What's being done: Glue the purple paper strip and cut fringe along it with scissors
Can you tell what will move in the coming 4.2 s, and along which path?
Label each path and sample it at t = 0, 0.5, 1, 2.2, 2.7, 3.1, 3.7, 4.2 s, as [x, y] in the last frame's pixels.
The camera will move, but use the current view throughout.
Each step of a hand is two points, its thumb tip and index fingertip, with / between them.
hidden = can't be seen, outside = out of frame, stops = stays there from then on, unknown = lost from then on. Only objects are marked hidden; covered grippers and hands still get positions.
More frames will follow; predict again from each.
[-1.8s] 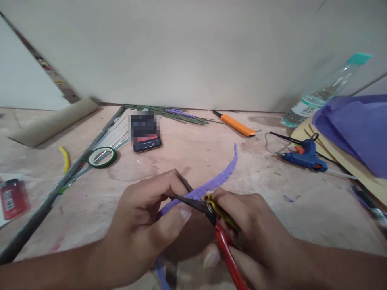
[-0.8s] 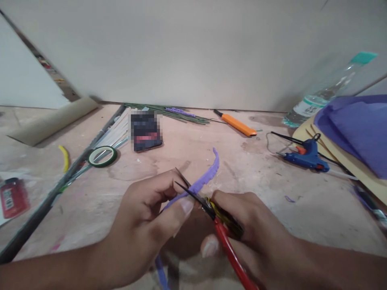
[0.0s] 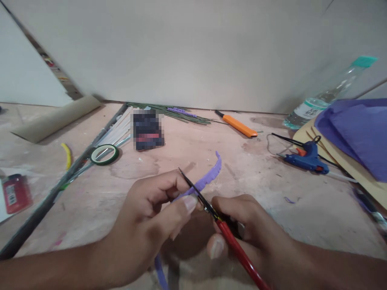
purple paper strip: [186, 193] [189, 195] [192, 190] [195, 188] stops
left hand: [198, 200]/[187, 216] [200, 201]/[192, 215] [200, 190]/[192, 213] [192, 189]/[187, 223] [190, 189]/[189, 221] [192, 186]/[186, 223] [192, 187]/[183, 231] [192, 188]/[183, 229]
right hand: [191, 250]/[226, 245] [189, 255]/[219, 248] [193, 254]/[204, 248] [200, 241]/[192, 236] [188, 243]/[217, 242] [188, 238]/[220, 239] [189, 233]/[222, 236] [187, 235]/[218, 237]

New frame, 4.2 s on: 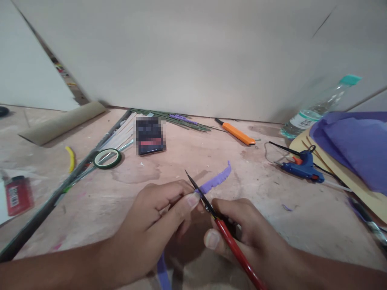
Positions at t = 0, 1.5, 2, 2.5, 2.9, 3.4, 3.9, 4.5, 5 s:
purple paper strip: [197, 192] [194, 194] [193, 193] [192, 191] [194, 194] [194, 195] [194, 196] [192, 196] [189, 192]
left hand: [194, 193]/[184, 234] [193, 197]/[189, 225] [192, 195]/[188, 226] [188, 193]/[183, 229] [191, 195]/[190, 226] [195, 197]/[192, 226] [195, 199]/[190, 227] [195, 201]/[194, 221] [194, 198]/[192, 223]
right hand: [189, 239]/[217, 243] [194, 240]/[213, 238] [191, 239]/[215, 240] [189, 239]/[218, 243] [188, 243]/[208, 247] [190, 242]/[205, 244] [189, 244]/[197, 245] [190, 244]/[210, 246] [189, 244]/[216, 240]

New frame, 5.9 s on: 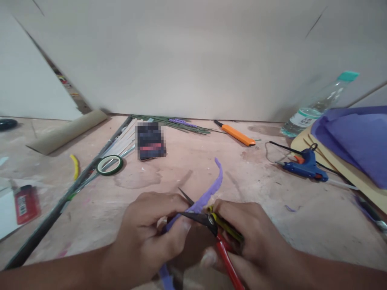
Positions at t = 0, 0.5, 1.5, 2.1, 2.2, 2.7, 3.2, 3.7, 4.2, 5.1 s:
red-handled scissors: [217, 233] [218, 232] [216, 229] [217, 225] [218, 227] [217, 228] [217, 226] stops
purple paper strip: [190, 210] [192, 205] [191, 203] [190, 198] [189, 195] [193, 201] stops
left hand: [193, 212]/[199, 231] [192, 210]/[202, 231] [195, 209]/[196, 232] [194, 197]/[193, 226] [194, 198]/[188, 230] [193, 205]/[198, 230] [194, 202]/[193, 233] [195, 204]/[197, 231] [194, 204]/[197, 233] [194, 196]/[182, 235]
right hand: [199, 249]/[225, 247] [194, 253]/[224, 249] [190, 258]/[215, 260] [192, 249]/[215, 250] [191, 254]/[219, 250] [196, 247]/[226, 247] [197, 249]/[225, 250] [199, 247]/[225, 250] [198, 250]/[225, 253] [196, 246]/[205, 246]

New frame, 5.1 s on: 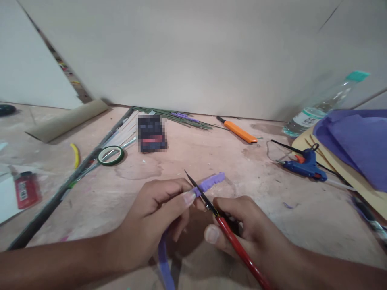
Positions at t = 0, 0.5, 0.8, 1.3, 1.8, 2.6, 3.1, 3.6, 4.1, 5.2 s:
left hand: [196, 188]/[182, 225] [192, 189]/[193, 217] [193, 189]/[181, 228] [190, 188]/[180, 230] [191, 190]/[179, 234] [192, 191]/[184, 231] [198, 194]/[188, 224] [193, 196]/[189, 226] [192, 196]/[195, 223] [197, 199]/[195, 226]
right hand: [196, 235]/[204, 236] [197, 237]/[217, 238] [194, 235]/[220, 238] [196, 233]/[222, 240] [194, 232]/[222, 237] [190, 238]/[220, 244] [190, 239]/[217, 240] [197, 241]/[213, 241] [191, 241]/[223, 242] [190, 248]/[222, 242]

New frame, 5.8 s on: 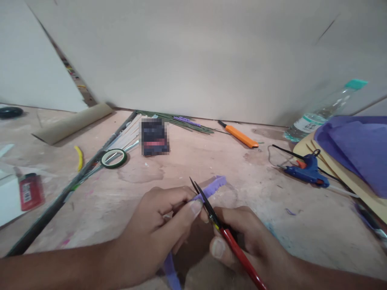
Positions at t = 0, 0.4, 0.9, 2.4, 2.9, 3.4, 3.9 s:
red-handled scissors: [220, 228] [220, 228] [222, 226] [221, 225] [222, 220] [222, 221] [223, 226]
left hand: [202, 204]/[200, 230] [203, 201]/[201, 227] [200, 197]/[191, 233] [201, 200]/[201, 228] [202, 198]/[197, 225] [201, 198]/[196, 227] [196, 197]/[197, 221]
right hand: [199, 249]/[217, 250] [200, 247]/[211, 250] [198, 241]/[211, 248] [199, 240]/[227, 248] [197, 239]/[215, 243] [198, 240]/[221, 250] [196, 256]/[210, 248]

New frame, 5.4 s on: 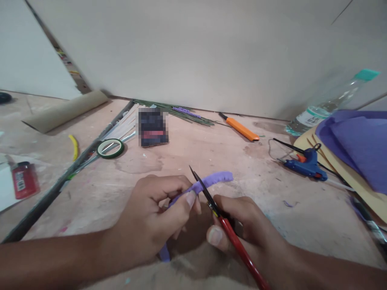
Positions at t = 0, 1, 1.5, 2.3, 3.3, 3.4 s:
right hand: [198, 236]/[219, 240] [195, 237]/[224, 242] [194, 238]/[217, 242] [191, 244]/[225, 245] [193, 243]/[219, 245] [193, 241]/[222, 245]

